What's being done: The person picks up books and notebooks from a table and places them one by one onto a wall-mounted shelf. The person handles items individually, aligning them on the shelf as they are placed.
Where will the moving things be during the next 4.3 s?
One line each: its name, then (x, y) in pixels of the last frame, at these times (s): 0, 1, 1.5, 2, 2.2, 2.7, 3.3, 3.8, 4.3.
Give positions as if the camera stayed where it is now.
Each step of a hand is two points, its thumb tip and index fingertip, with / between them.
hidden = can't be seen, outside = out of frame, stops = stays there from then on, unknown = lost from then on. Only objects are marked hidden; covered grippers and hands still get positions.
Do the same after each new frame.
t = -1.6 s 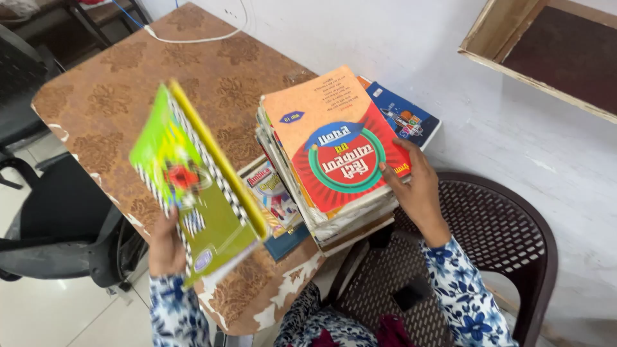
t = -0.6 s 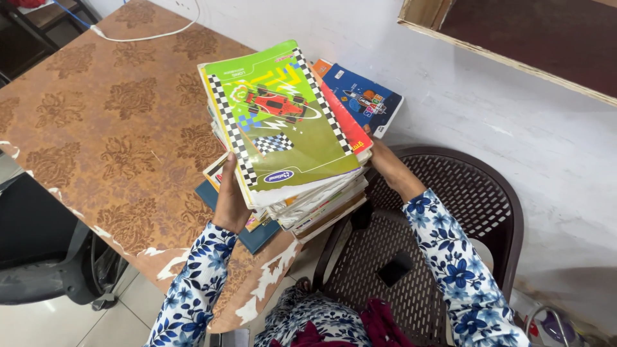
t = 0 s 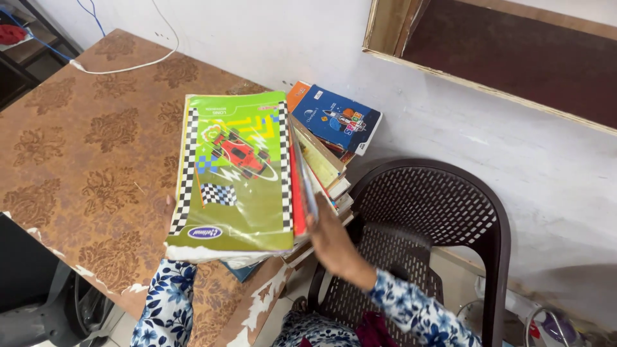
green race car notebook: (236, 172) (237, 175) (238, 169) (231, 126) (227, 115) (273, 150) (309, 144) (303, 152) (295, 187)
bundle of worn books with orange-red textbook: (253, 188) (254, 192) (250, 191) (239, 200) (240, 193) (254, 193) (273, 188) (273, 187) (277, 200)
left hand: (171, 198)/(199, 188) (177, 191)/(190, 190) (175, 202)/(206, 200) (167, 178)/(212, 174) (186, 170)/(223, 172) (249, 209)/(229, 192) (307, 208)/(267, 201) (244, 207)/(224, 197) (235, 211)/(226, 201)
right hand: (311, 218)/(317, 191) (334, 211)/(333, 206) (329, 212)/(320, 216) (320, 160)/(327, 166) (321, 151)/(327, 159) (340, 176)/(336, 189) (351, 152)/(341, 141) (365, 155)/(359, 144) (359, 187)/(351, 183)

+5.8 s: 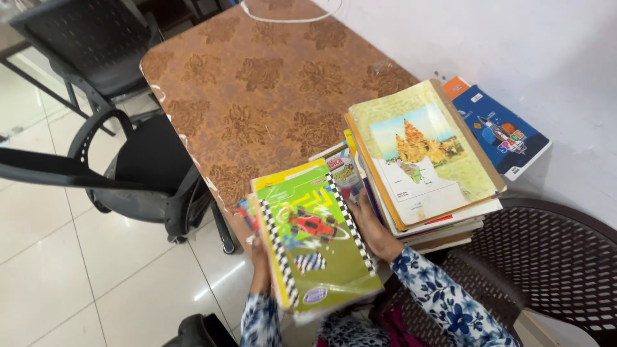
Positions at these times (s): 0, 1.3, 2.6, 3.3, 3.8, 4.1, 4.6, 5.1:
green race car notebook: (313, 236) (282, 228) stops
book stack with temple picture cover: (422, 159) (422, 159) (411, 156) (408, 155) (400, 146) stops
left hand: (258, 234)/(269, 228) (403, 254)/(368, 214) (397, 247)/(373, 233) (404, 233)/(400, 239) (412, 224)/(408, 233) (417, 235)/(413, 229) (407, 281)/(415, 267) (379, 256)/(373, 241)
right hand: (359, 196)/(339, 200) (439, 264)/(431, 260) (442, 246)/(427, 243) (445, 237)/(435, 232) (427, 251)/(422, 243) (446, 237)/(429, 232) (434, 244)/(407, 239) (439, 229)/(407, 228)

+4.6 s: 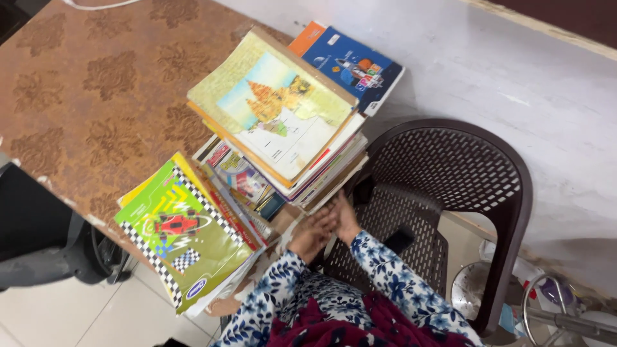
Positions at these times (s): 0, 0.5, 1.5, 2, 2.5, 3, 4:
book stack with temple picture cover: (273, 111) (273, 111) (274, 109) (272, 108) (270, 117) (264, 102) (269, 109)
blue 'The King' lion notebook: hidden hidden hidden hidden (311, 210) (294, 189) (309, 187)
left hand: (327, 229)/(332, 213) (300, 216)/(294, 204) (306, 201)/(305, 190) (304, 203)/(303, 193) (304, 201)/(300, 189) (303, 215)/(302, 208) (331, 202)/(296, 193)
right hand: (342, 186)/(321, 190) (341, 172)/(318, 180) (329, 176)/(325, 186) (328, 175)/(324, 187) (307, 194)/(310, 195) (315, 174)/(323, 176) (319, 205)/(312, 217)

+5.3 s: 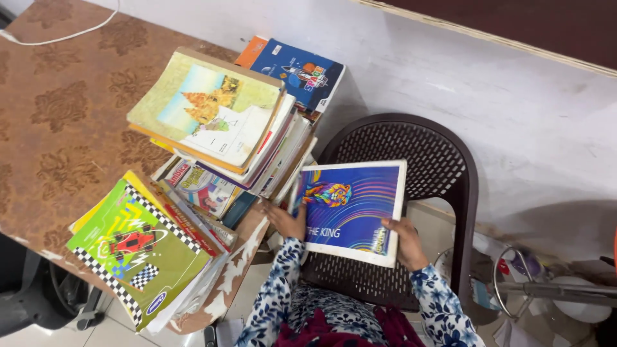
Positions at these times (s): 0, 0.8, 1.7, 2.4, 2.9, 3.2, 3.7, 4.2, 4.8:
blue 'The King' lion notebook: (349, 210) (433, 191) (462, 170) (481, 142) (484, 118) (477, 99) (484, 64) (471, 49) (485, 35)
left hand: (305, 203)/(263, 202) (355, 184)/(354, 166) (368, 157)/(363, 136) (380, 134)/(374, 102) (376, 99)/(377, 76) (377, 77)/(379, 61) (370, 55)/(345, 25) (440, 133)/(469, 46) (442, 84)/(478, 42)
right hand: (385, 222)/(377, 223) (510, 228)/(496, 211) (533, 235)/(539, 213) (585, 212)/(571, 188) outside/(598, 151) (608, 148)/(585, 128) (610, 115)/(594, 94) (595, 95)/(587, 80) (591, 93)/outside

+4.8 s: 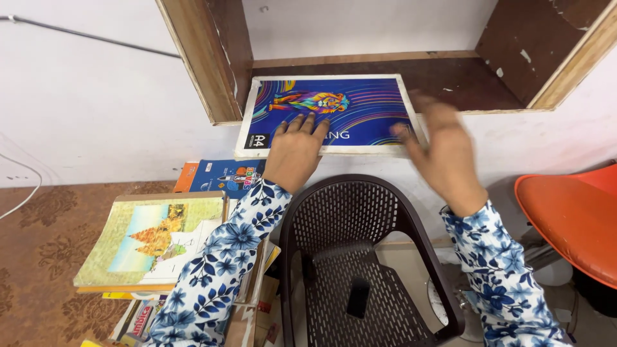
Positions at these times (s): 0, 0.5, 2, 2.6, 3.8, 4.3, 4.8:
blue 'The King' lion notebook: (326, 114) (327, 97) (331, 83) (330, 85) (327, 82) (316, 90) (316, 90)
left hand: (318, 152)/(324, 120) (316, 132)/(320, 105) (337, 124)/(321, 85) (337, 121)/(320, 81) (332, 123)/(327, 86) (277, 199)/(268, 174) (275, 303)/(272, 293)
right hand: (395, 130)/(415, 96) (351, 133)/(336, 110) (332, 120)/(343, 86) (333, 116)/(343, 84) (331, 114)/(341, 87) (310, 203)/(308, 201) (278, 271)/(273, 279)

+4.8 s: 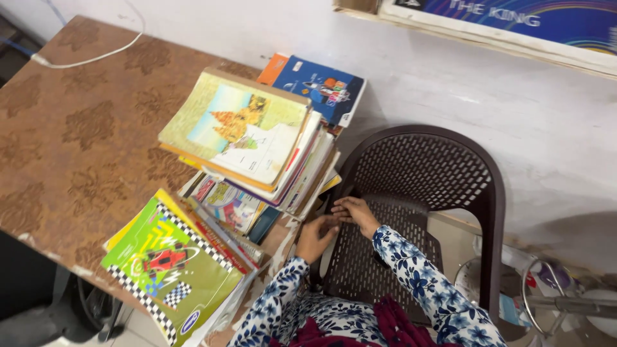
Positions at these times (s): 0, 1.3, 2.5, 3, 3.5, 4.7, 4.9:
left hand: (336, 229)/(335, 218) (293, 208)/(297, 205) (291, 218)/(296, 210) (297, 206)/(279, 205) (311, 210)/(268, 197) (306, 201)/(266, 192) (307, 204)/(264, 195)
right hand: (344, 200)/(336, 205) (311, 204)/(309, 198) (344, 157)/(346, 147) (343, 154)/(344, 147) (332, 167)/(333, 164) (315, 186)/(315, 194) (314, 182)/(313, 191)

